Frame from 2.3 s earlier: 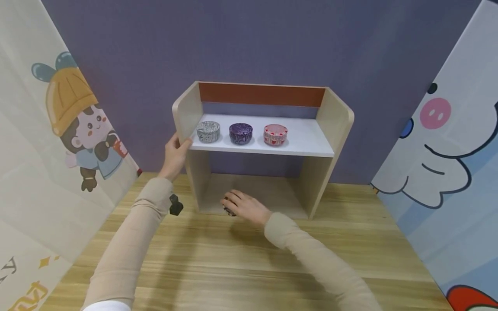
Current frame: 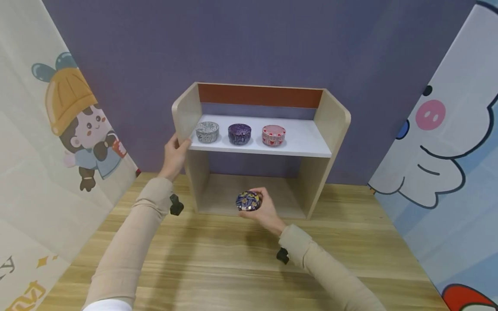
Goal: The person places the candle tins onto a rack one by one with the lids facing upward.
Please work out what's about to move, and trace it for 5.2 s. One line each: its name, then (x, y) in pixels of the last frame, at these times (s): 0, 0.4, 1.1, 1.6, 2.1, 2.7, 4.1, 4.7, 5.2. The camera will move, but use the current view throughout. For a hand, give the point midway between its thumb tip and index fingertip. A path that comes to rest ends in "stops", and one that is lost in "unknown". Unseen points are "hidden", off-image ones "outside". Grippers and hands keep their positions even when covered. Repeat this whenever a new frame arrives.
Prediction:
dark blue floral candle tin: (249, 201) (251, 201) (258, 197) (264, 189) (278, 175) (295, 160) (310, 132) (307, 132) (305, 135)
right hand: (246, 204) (247, 203) (252, 198) (258, 189) (272, 173) (290, 156) (307, 126) (305, 126) (302, 130)

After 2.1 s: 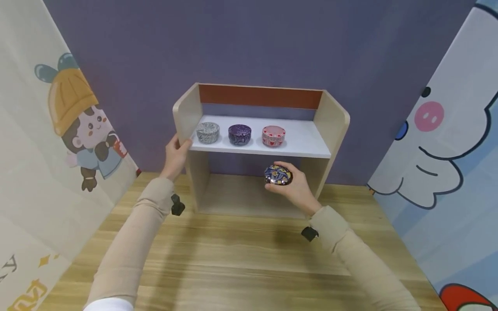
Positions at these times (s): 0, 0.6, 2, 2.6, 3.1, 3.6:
dark blue floral candle tin: (278, 175) (295, 160) (310, 133) (307, 133) stops
right hand: (272, 174) (289, 156) (307, 127) (304, 127) (302, 131) (304, 133)

